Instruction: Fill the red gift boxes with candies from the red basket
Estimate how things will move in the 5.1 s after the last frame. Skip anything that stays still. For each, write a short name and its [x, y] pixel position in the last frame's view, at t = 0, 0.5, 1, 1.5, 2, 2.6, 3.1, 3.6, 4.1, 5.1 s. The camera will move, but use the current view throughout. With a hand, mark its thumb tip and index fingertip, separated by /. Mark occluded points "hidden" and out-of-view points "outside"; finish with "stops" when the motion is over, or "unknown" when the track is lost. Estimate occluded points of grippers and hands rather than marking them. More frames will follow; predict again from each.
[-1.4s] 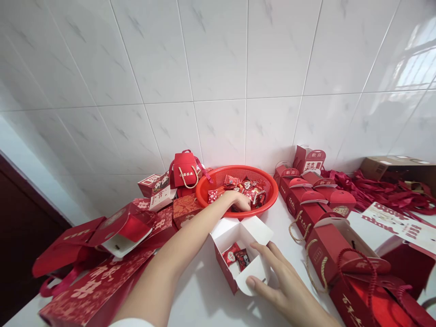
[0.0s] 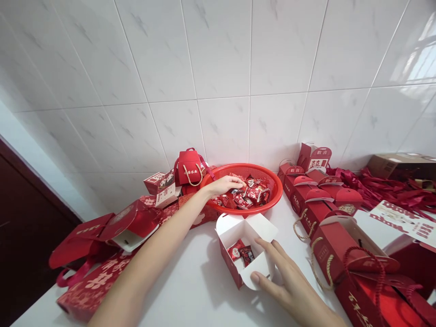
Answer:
few orange-red wrapped candies: hidden hidden hidden hidden [249, 180] [244, 183] [243, 198] [236, 245] [237, 265] [237, 265]
left hand: [244, 187]/[246, 189] [247, 195]/[255, 198] [261, 203]/[259, 194] [254, 203]/[258, 189] [252, 183]/[254, 183] [250, 174]/[259, 179] [257, 190]/[264, 200] [254, 243]/[253, 252] [245, 209]/[250, 213] [237, 200]/[236, 197]
right hand: [256, 271]/[252, 236] [255, 272]/[250, 239] [253, 275]/[250, 241] [253, 277]/[249, 243] [254, 276]/[248, 242] [255, 274]/[250, 242] [253, 275]/[251, 241] [250, 283]/[248, 245] [252, 282]/[247, 244] [253, 280]/[247, 245]

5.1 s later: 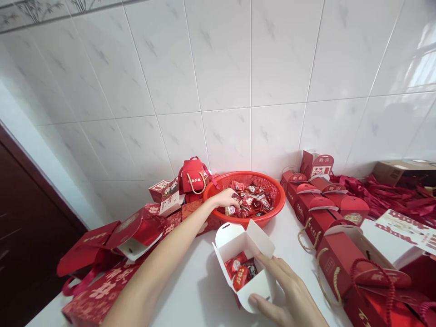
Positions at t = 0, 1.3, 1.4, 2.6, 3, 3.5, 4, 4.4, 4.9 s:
red gift box with white lining: [244, 266] [244, 267] [246, 263] [245, 288] [252, 299] outside hidden outside [400, 255]
left hand: [240, 208]/[238, 206] [250, 200]/[255, 194] [249, 204]/[254, 197] [237, 267]/[235, 233] [246, 283]/[253, 265] [239, 285]/[255, 269] [253, 296]/[257, 295] [244, 292]/[247, 286] outside/[223, 325]
right hand: [257, 293]/[250, 255] [254, 292]/[251, 253] [255, 291]/[251, 252] outside/[254, 250] [251, 271]/[251, 255] outside/[257, 285] outside outside [381, 232]/[390, 219]

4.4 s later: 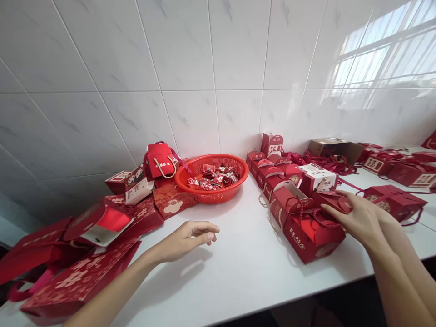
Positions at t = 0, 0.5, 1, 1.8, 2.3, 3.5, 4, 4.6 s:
red gift box with white lining: [335, 204] [311, 190] stops
red floral gift box with gold rope: [173, 200] [173, 200] [173, 200] [174, 205] [208, 219] [224, 212] [225, 219] [225, 226]
left hand: [216, 235]/[219, 235] [197, 265]/[202, 263] [148, 260]/[156, 253] [170, 217]/[162, 197] [200, 244]/[191, 216] [228, 210]/[233, 201] [212, 217]/[218, 213] [208, 199]/[213, 195]
right hand: [324, 200]/[332, 193] [302, 182]/[309, 175] [294, 221]/[288, 199] [216, 238]/[210, 237] [236, 205]/[221, 208] [237, 218]/[232, 216] [227, 224]/[224, 230] [228, 237]/[230, 207]

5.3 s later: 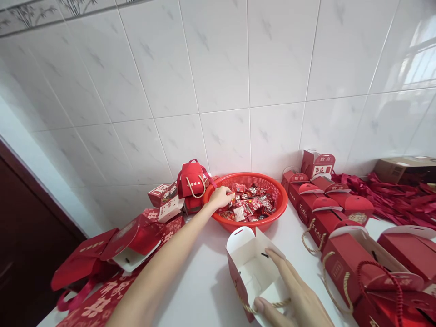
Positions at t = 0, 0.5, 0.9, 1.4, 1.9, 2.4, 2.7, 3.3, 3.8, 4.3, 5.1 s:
left hand: [232, 196]/[231, 201] [228, 186]/[231, 186] [234, 216]/[248, 205] [242, 200]/[242, 196] [236, 188]/[235, 185] [233, 206]/[235, 204] [244, 215]/[241, 200] [239, 210]/[239, 205] [239, 188]/[237, 188] [230, 219]/[231, 217] [233, 206]/[237, 204]
right hand: [260, 295]/[260, 251] [260, 294]/[262, 251] [262, 294]/[260, 253] [260, 293]/[260, 254] [261, 293]/[258, 255] [260, 290]/[259, 256] [260, 291]/[257, 257] [259, 293]/[257, 256] [259, 293]/[257, 256] [259, 294]/[256, 257] [258, 294]/[255, 261]

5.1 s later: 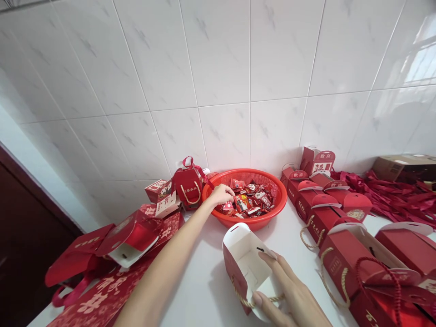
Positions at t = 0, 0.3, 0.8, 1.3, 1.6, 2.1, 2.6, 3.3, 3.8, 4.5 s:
red floral gift box with gold rope: [251, 270] [251, 270] [251, 273] [255, 266] [256, 268] [259, 267] [259, 267] [253, 273] [266, 289] [264, 293]
handful of red wrapped candies: hidden hidden [230, 198] [227, 194] [245, 233] [255, 267] [255, 267] hidden hidden hidden
left hand: [232, 202]/[236, 200] [232, 213]/[229, 209] [241, 194]/[237, 191] [240, 183]/[236, 184] [262, 229]/[259, 222] [270, 222]/[268, 226] [244, 247]/[251, 236] [254, 256]/[257, 223] [266, 279]/[270, 253] [276, 318]/[259, 303]
right hand: [257, 290]/[254, 256] [256, 290]/[252, 260] [256, 291]/[252, 267] [258, 293]/[260, 244] [258, 290]/[264, 237] [258, 289]/[270, 239] [261, 289]/[270, 241] [256, 300]/[261, 246] [262, 272]/[273, 242] [266, 269]/[272, 244]

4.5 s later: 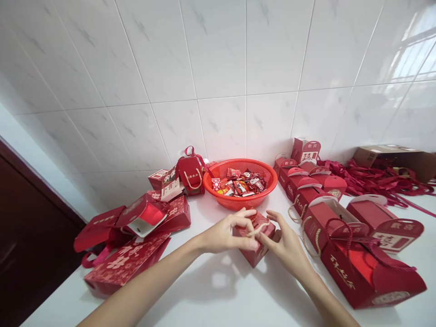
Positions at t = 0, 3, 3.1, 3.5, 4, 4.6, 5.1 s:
red floral gift box with gold rope: [255, 239] [377, 225] stops
red gift box with round gold emblem: [142, 217] hidden hidden [239, 242] [243, 232] [248, 234] [243, 236]
right hand: [257, 230]/[263, 214] [282, 231]/[276, 214] [264, 239]/[253, 221] [237, 246]/[239, 259] [256, 248]/[237, 235] [249, 240]/[254, 212] [257, 221]/[258, 214]

